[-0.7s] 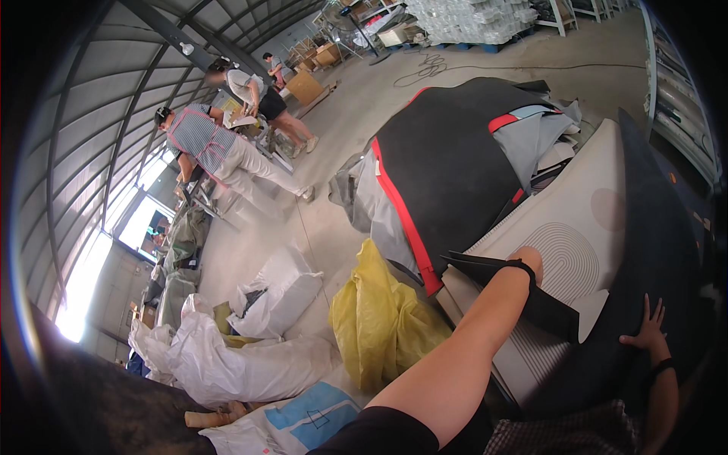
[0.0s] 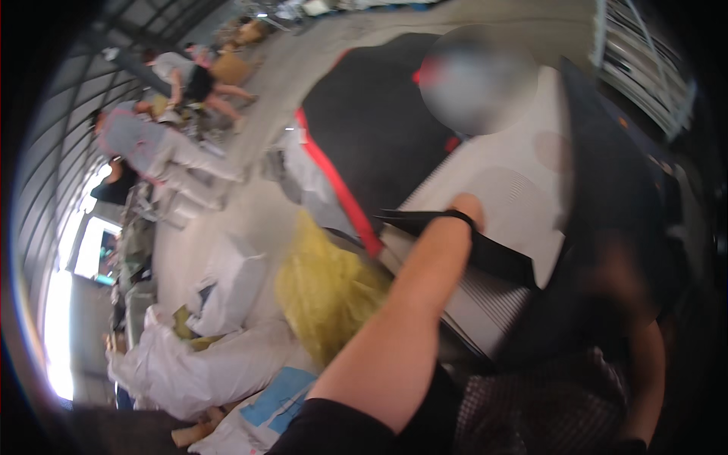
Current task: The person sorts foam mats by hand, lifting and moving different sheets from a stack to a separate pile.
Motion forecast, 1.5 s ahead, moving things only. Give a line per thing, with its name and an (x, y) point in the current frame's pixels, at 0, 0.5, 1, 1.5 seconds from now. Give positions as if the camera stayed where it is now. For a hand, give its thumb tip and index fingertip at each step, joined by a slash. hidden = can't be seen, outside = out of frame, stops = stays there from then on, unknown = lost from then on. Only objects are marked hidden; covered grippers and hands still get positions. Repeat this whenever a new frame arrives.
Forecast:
left hand: (475, 238)/(470, 234) (482, 240)/(467, 241) (479, 240)/(466, 243) (481, 225)/(467, 230)

